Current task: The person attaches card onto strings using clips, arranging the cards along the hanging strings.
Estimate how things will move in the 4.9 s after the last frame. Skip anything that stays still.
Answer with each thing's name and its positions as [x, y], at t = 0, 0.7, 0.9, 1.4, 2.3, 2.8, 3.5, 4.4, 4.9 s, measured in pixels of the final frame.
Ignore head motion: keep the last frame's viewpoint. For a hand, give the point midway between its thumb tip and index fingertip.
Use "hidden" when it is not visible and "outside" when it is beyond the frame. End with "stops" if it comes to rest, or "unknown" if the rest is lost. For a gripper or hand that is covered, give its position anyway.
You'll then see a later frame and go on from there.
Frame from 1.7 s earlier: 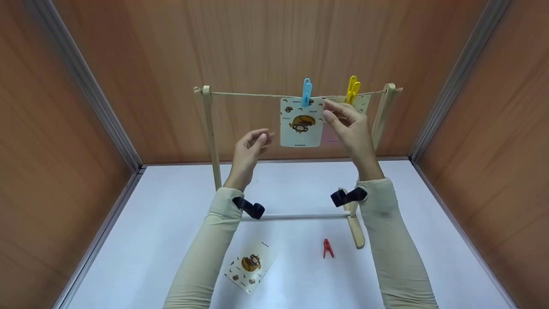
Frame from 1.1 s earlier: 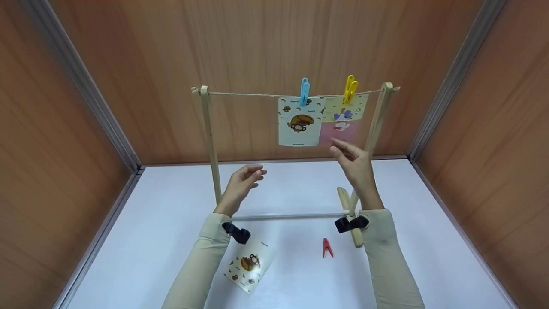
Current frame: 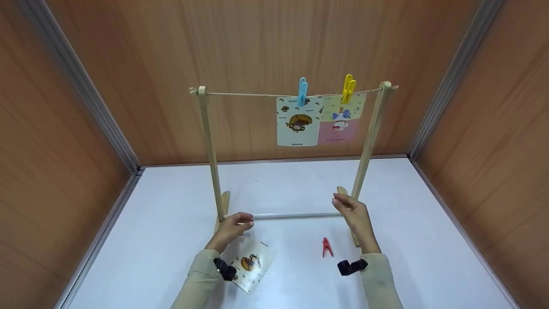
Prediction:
left hand: [248, 221] [247, 236] [247, 238] [247, 243] [249, 247] stops
right hand: [330, 197] [329, 225] [328, 231] [324, 243] [319, 249] stops

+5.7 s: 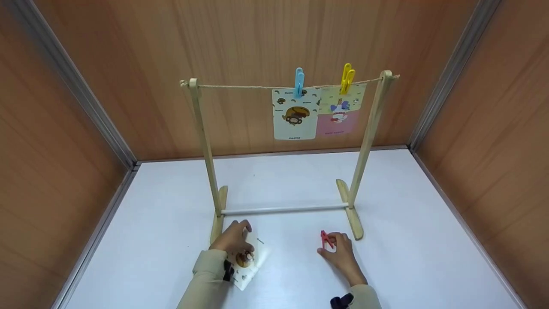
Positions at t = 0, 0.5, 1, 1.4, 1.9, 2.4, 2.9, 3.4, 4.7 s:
white monkey picture card: [247, 262] [248, 263] [248, 263] [247, 264] [247, 264] [250, 261] [251, 256] [251, 246] [244, 194]
red clothespin: [326, 239] [326, 239] [325, 238] [324, 238] [324, 237] [325, 240] [327, 240] [327, 234] [310, 207]
left hand: [249, 241] [248, 242] [247, 243] [247, 244] [244, 242] [248, 238] [247, 231] [242, 224] [224, 178]
right hand: [319, 244] [319, 244] [319, 244] [321, 243] [322, 239] [325, 237] [327, 235] [326, 231] [308, 202]

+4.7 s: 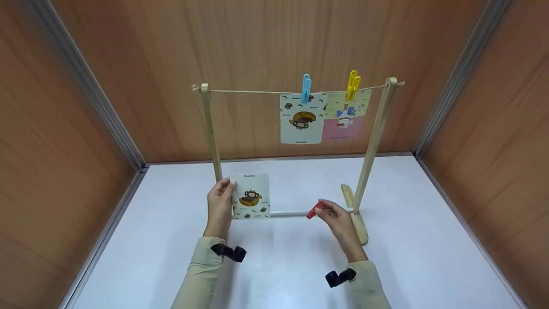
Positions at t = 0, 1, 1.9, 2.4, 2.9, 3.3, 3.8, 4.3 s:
white monkey picture card: [250, 197] [250, 157] [251, 135] [253, 125] [253, 122] stops
red clothespin: [315, 210] [303, 167] [287, 123] [279, 104] [271, 90] [267, 85] [262, 84] [256, 86]
left hand: [231, 180] [229, 141] [227, 117] [229, 107] [230, 103] stops
right hand: [313, 206] [302, 160] [287, 115] [280, 95] [273, 81] [268, 76] [262, 75] [253, 76]

